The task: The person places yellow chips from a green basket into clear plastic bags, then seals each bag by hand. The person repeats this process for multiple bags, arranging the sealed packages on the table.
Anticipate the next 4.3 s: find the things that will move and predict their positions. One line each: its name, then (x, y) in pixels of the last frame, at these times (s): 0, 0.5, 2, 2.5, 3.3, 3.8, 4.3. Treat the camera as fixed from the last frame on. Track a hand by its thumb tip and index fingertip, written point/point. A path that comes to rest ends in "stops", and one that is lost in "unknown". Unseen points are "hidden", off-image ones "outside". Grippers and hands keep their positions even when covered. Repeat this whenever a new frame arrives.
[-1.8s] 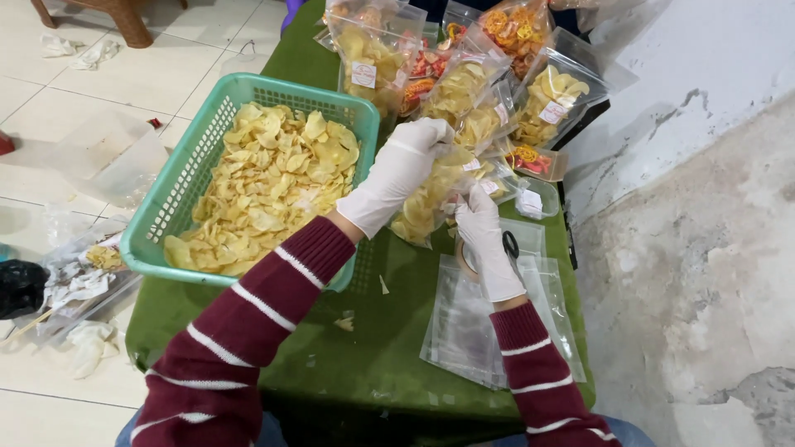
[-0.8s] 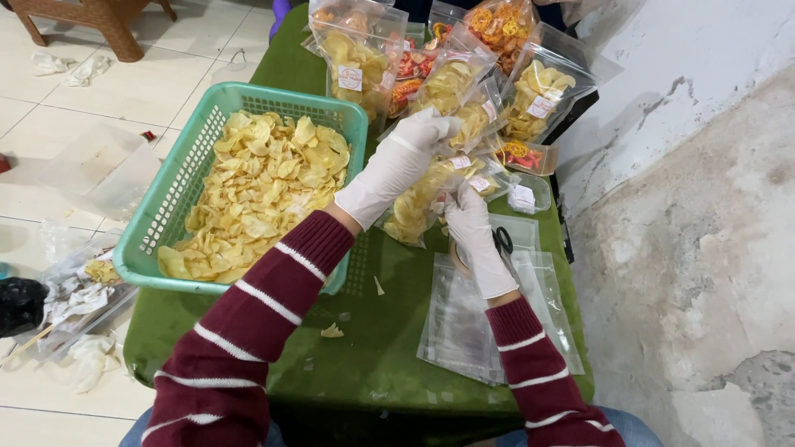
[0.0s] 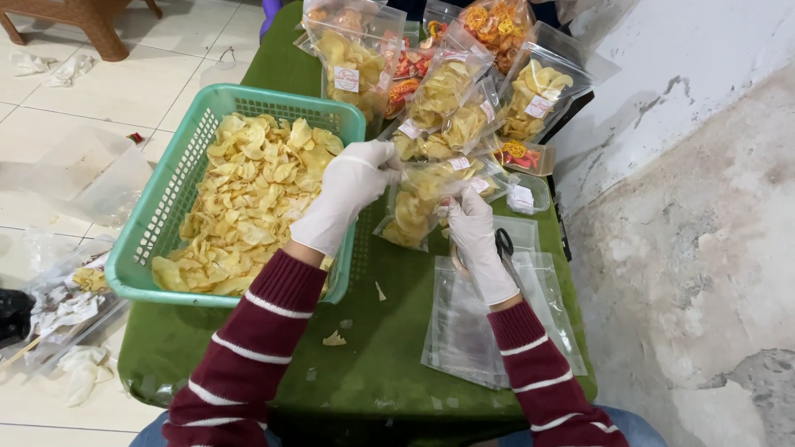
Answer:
clear zip bag of yellow chips: (416, 204) (429, 197) (403, 201) (410, 204) (416, 255) (416, 215) (428, 201)
left hand: (403, 180)/(400, 167) (405, 177)/(409, 175) (418, 189)/(410, 155) (420, 184)/(418, 163) (435, 223)/(427, 208) (415, 169)/(415, 174) (420, 164)/(401, 127)
right hand: (448, 193)/(445, 194) (460, 187)/(453, 188) (399, 151)/(406, 153) (406, 169)/(407, 160) (444, 218)/(446, 206) (431, 223)/(440, 208) (447, 217)/(445, 217)

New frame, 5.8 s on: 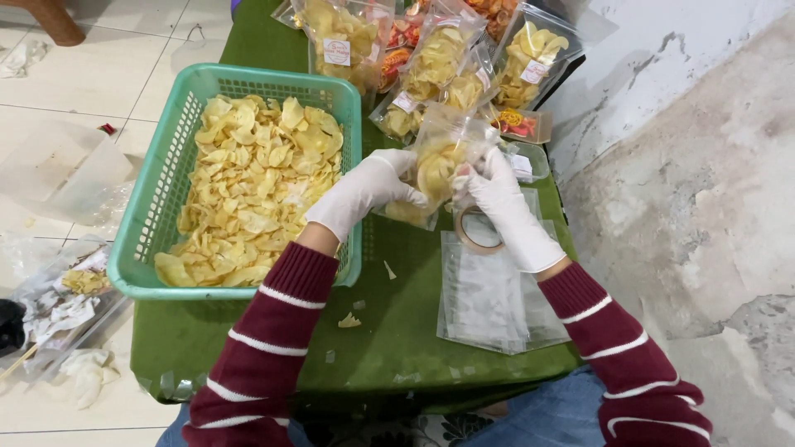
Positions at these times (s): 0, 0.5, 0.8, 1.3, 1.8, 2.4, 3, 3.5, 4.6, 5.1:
clear zip bag of yellow chips: (436, 169) (443, 158) (446, 154) (442, 161) (429, 196) (430, 199) (430, 198) (432, 205) (414, 230) (414, 229)
left hand: (435, 213)/(422, 184) (428, 160)/(426, 172) (431, 149)/(426, 174) (474, 165)/(459, 124) (425, 158)/(432, 161) (442, 170)/(428, 131) (439, 184)/(424, 142) (442, 191)/(430, 151) (435, 187)/(425, 167) (432, 192)/(420, 182)
right hand: (456, 161)/(464, 154) (457, 179)/(464, 183) (460, 178)/(470, 182) (432, 208)/(442, 204) (460, 174)/(463, 162) (450, 184)/(451, 187) (456, 180)/(454, 187) (462, 179)/(460, 189) (435, 201)/(444, 186) (438, 207)/(444, 190)

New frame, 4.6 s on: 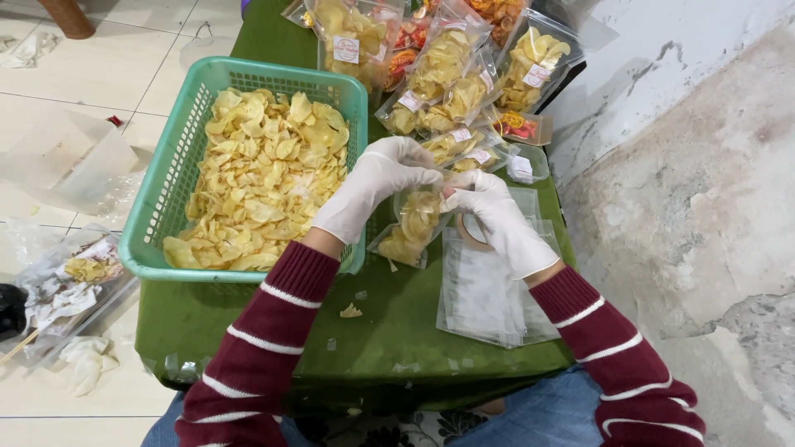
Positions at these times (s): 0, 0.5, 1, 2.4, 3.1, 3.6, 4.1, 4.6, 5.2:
left hand: (439, 180)/(429, 161) (435, 185)/(423, 176) (434, 190)/(423, 183) (436, 183)/(426, 174) (419, 175)/(412, 172) (444, 189)/(434, 175) (446, 193)/(437, 184) (441, 190)/(434, 183) (442, 195)/(443, 180)
right hand: (438, 195)/(447, 181) (440, 201)/(447, 185) (440, 199)/(446, 183) (448, 199)/(452, 182) (445, 184)/(451, 177) (450, 196)/(455, 182) (440, 193)/(446, 182) (441, 193)/(449, 183) (461, 199)/(461, 187)

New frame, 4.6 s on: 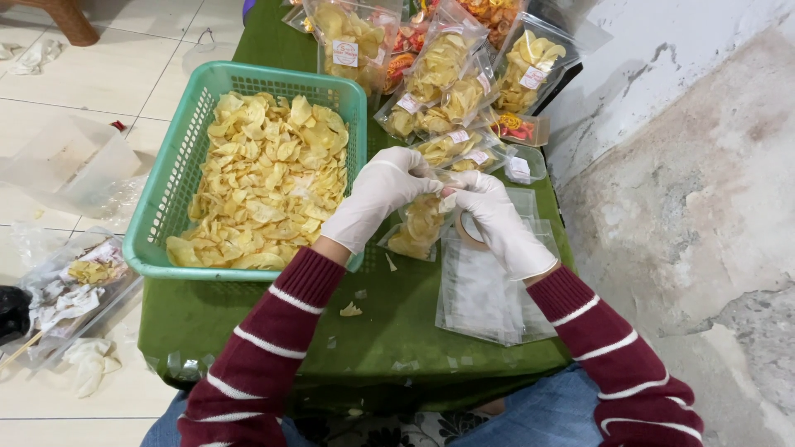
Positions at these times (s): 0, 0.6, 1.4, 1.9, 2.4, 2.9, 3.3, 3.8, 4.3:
clear zip bag of yellow chips: (421, 221) (427, 223) (430, 222) (433, 225) (433, 227) (436, 230) (436, 230) (431, 224) (428, 221)
left hand: (438, 189)/(431, 182) (439, 194)/(439, 179) (433, 193)/(432, 187) (443, 197)/(444, 191) (447, 197)/(446, 191) (451, 200)/(451, 196) (453, 204)/(452, 199) (443, 193)/(443, 187) (441, 190)/(441, 187)
right hand: (438, 192)/(446, 182) (458, 198)/(458, 186) (468, 199)/(463, 194) (462, 203)/(462, 195) (458, 206)/(459, 196) (456, 207)/(455, 195) (459, 206)/(458, 195) (463, 203)/(463, 197) (464, 200)/(462, 187)

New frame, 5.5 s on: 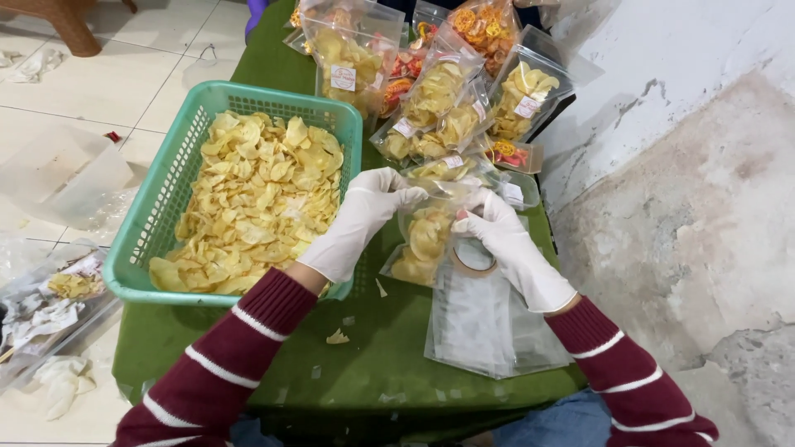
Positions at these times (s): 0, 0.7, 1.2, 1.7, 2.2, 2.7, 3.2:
clear zip bag of yellow chips: (427, 235) (427, 240) (422, 246) (429, 233) (454, 203) (453, 204) (443, 217)
left hand: (424, 193)/(413, 196) (437, 214)/(428, 205) (429, 210)/(421, 211) (424, 185)/(410, 191) (443, 208)/(445, 205) (427, 207)/(426, 208) (433, 194)/(431, 169)
right hand: (456, 216)/(461, 210) (455, 219)/(460, 211) (449, 220)/(455, 214) (439, 242)/(451, 236) (469, 214)/(474, 210) (467, 215)/(477, 212) (458, 227)/(475, 226)

